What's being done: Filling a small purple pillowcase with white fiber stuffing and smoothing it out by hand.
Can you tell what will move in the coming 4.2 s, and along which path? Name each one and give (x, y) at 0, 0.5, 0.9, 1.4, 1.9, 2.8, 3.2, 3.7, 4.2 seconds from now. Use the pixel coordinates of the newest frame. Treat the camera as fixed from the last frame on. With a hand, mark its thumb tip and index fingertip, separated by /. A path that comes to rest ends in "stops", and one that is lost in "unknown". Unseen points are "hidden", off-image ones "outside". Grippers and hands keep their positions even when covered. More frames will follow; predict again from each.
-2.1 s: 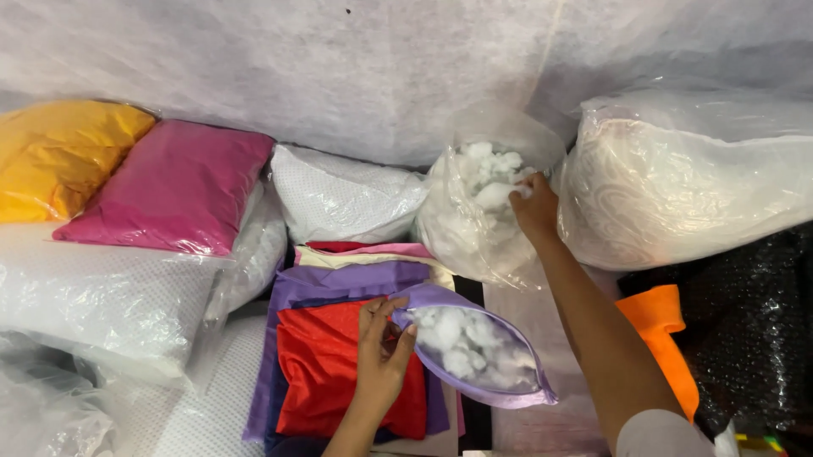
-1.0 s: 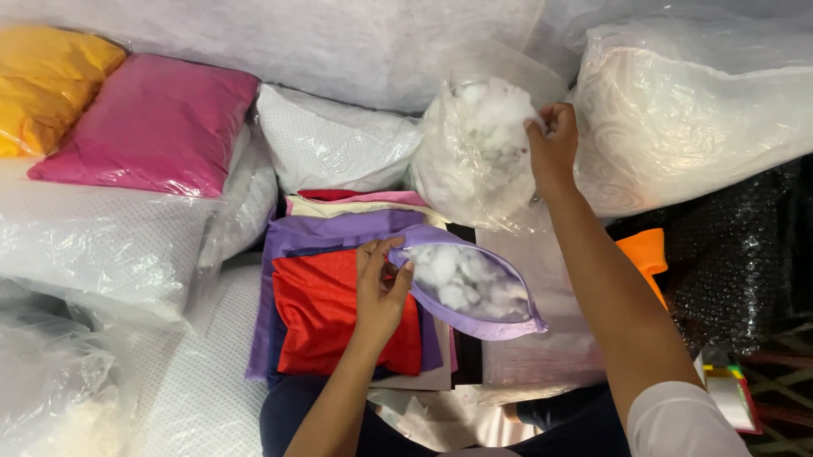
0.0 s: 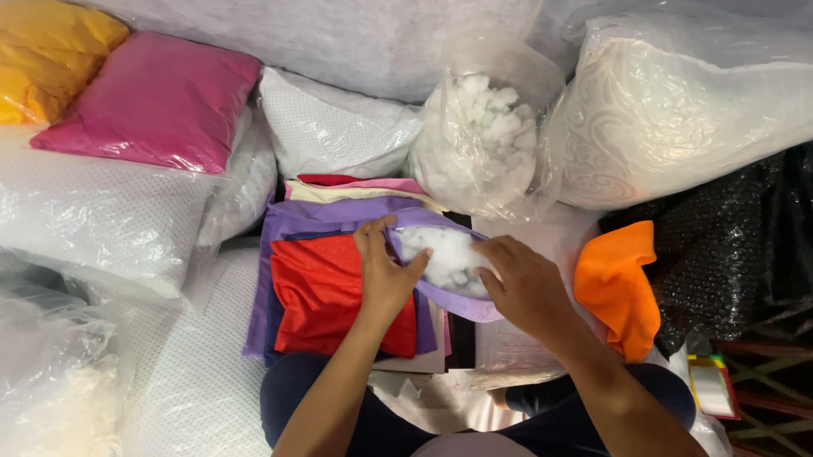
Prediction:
small light purple zippered pillowcase: (447, 267) (442, 264) (438, 264) (446, 266) (468, 271) (488, 286) (483, 286) (467, 289) (453, 297)
left hand: (432, 255)/(394, 219) (430, 257)/(392, 218) (433, 253)/(395, 220) (429, 255)/(391, 222) (449, 315)/(458, 258) (444, 310)/(467, 290) (450, 310)/(465, 287) (454, 312)/(454, 285) (438, 331)/(439, 282)
right hand: (480, 268)/(474, 254) (470, 281)/(464, 262) (458, 275)/(454, 273) (477, 301)/(476, 282) (494, 294)/(492, 291) (551, 303)/(551, 287) (537, 146)/(560, 115) (501, 299)/(494, 285) (493, 316)/(487, 301)

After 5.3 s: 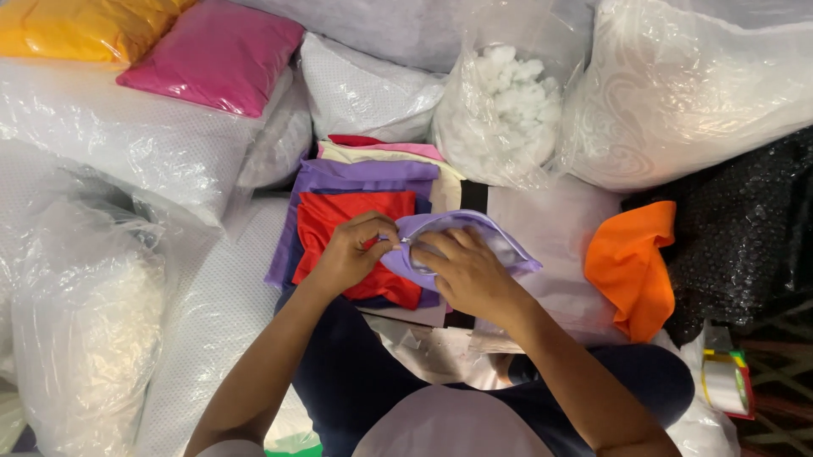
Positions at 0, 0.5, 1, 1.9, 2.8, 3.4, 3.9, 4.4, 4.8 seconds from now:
left hand: (399, 247)/(398, 243) (384, 242)/(398, 236) (409, 262)/(412, 244) (445, 287)/(455, 246) (424, 271)/(431, 250) (423, 266)/(422, 256) (419, 263)/(416, 253) (393, 250)/(384, 234) (395, 245)/(387, 230)
right hand: (436, 270)/(410, 248) (449, 277)/(445, 254) (463, 270)/(462, 255) (485, 267)/(489, 253) (478, 268)/(464, 252) (469, 274)/(467, 263) (484, 263)/(486, 260) (495, 259)/(496, 257) (488, 273)/(497, 247)

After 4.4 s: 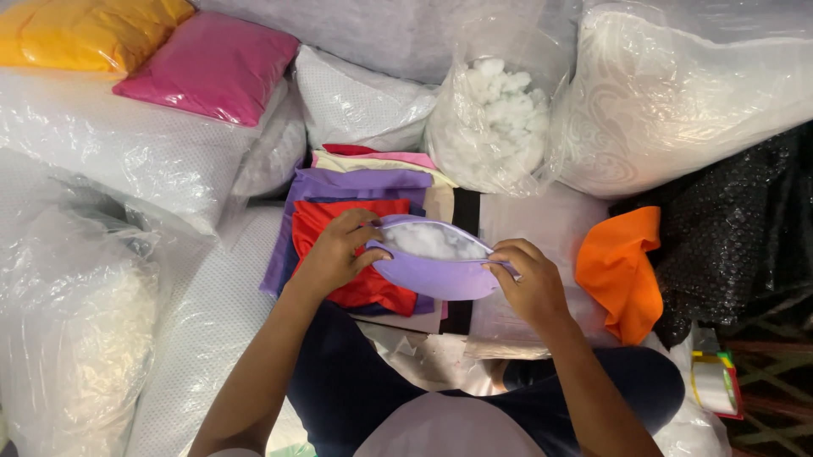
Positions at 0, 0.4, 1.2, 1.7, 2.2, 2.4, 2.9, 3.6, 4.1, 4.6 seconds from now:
left hand: (389, 256)/(381, 240) (391, 251)/(384, 236) (404, 245)/(388, 237) (386, 230)/(371, 232) (382, 225)/(369, 229) (375, 224)/(362, 227) (371, 224)/(355, 225) (463, 288)/(456, 262) (427, 268)/(421, 259) (429, 262)/(420, 254)
right hand: (490, 263)/(490, 262) (483, 277)/(491, 252) (426, 289)/(421, 260) (455, 274)/(457, 251) (488, 272)/(487, 264) (498, 269)/(495, 269) (490, 266)/(490, 267) (485, 268)/(486, 267) (491, 268)/(491, 269) (471, 274)/(469, 262)

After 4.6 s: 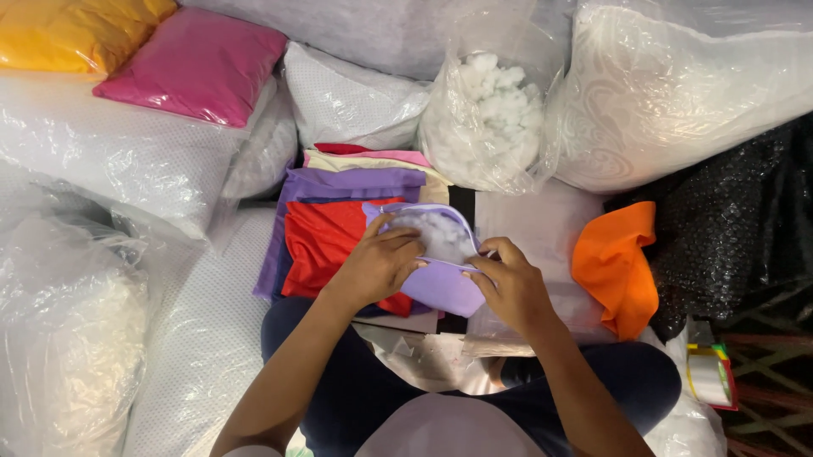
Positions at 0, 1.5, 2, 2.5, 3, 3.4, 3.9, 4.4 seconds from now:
small light purple zippered pillowcase: (440, 259) (435, 260) (433, 266) (431, 271) (433, 269) (430, 272) stops
left hand: (429, 264)/(420, 255) (401, 266)/(392, 208) (406, 243)/(397, 235) (402, 229)/(397, 229) (382, 223)/(377, 225) (375, 221)/(368, 223) (379, 226)/(373, 228) (375, 228)/(371, 228)
right hand: (471, 274)/(469, 262) (447, 289)/(441, 261) (452, 280)/(449, 275) (447, 290)/(450, 281) (496, 279)/(497, 272) (498, 279)/(488, 266) (486, 289)/(479, 279) (482, 286)/(485, 283)

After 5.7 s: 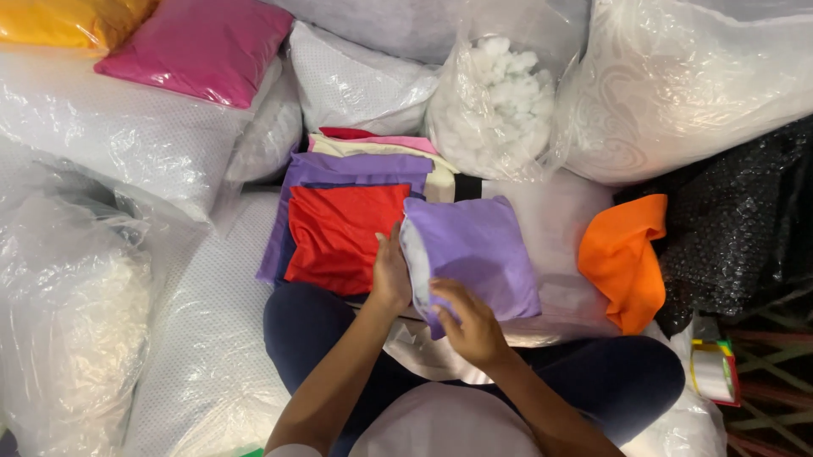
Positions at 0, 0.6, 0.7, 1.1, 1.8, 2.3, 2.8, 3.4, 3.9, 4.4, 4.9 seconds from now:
small light purple zippered pillowcase: (470, 260) (461, 264) (460, 262) (462, 262) (465, 262) (465, 266) (464, 263) (467, 257) (480, 228) (469, 231) (468, 231)
left hand: (374, 230)/(396, 218) (430, 253)/(391, 234) (422, 249)/(393, 234) (416, 248)/(405, 238) (415, 255)/(401, 238) (412, 254)/(400, 238) (415, 249)/(404, 240) (413, 232)/(410, 232) (443, 186)/(432, 173) (471, 209)/(432, 177) (460, 198)/(434, 178)
right hand: (439, 303)/(434, 287) (439, 270)/(443, 241) (456, 263)/(463, 233) (463, 261)/(471, 234) (430, 268)/(435, 239) (422, 261)/(423, 235) (447, 273)/(453, 242) (442, 279)/(453, 240) (507, 239)/(519, 204) (505, 226)/(497, 223) (491, 216)/(509, 209)

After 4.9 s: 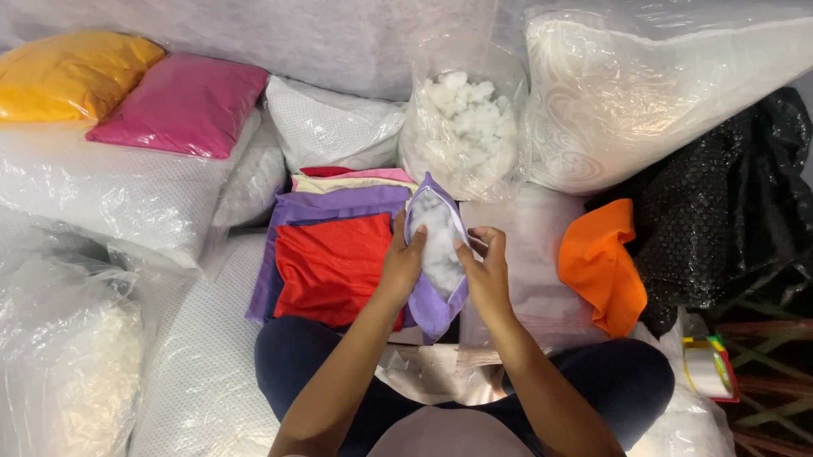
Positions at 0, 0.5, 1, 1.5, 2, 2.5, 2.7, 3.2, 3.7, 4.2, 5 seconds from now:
small light purple zippered pillowcase: (437, 258) (445, 260) (447, 263) (452, 264) (444, 264) (437, 261) (436, 261) (434, 267) (438, 270) (435, 268) (460, 287)
left hand: (424, 228)/(402, 211) (437, 242)/(418, 212) (427, 243)/(410, 213) (439, 248)/(409, 217) (431, 259)/(410, 214) (415, 245)/(396, 217) (410, 247)/(408, 220) (412, 248)/(403, 224) (422, 270)/(406, 229) (421, 273)/(400, 230) (414, 270)/(397, 257)
right hand: (456, 241)/(474, 234) (444, 245)/(469, 224) (455, 232)/(470, 231) (461, 243)/(476, 241) (453, 252)/(465, 245) (480, 251)/(480, 231) (447, 264)/(452, 228) (440, 271)/(432, 236) (461, 265)/(457, 237) (443, 273)/(442, 237) (463, 277)/(473, 250)

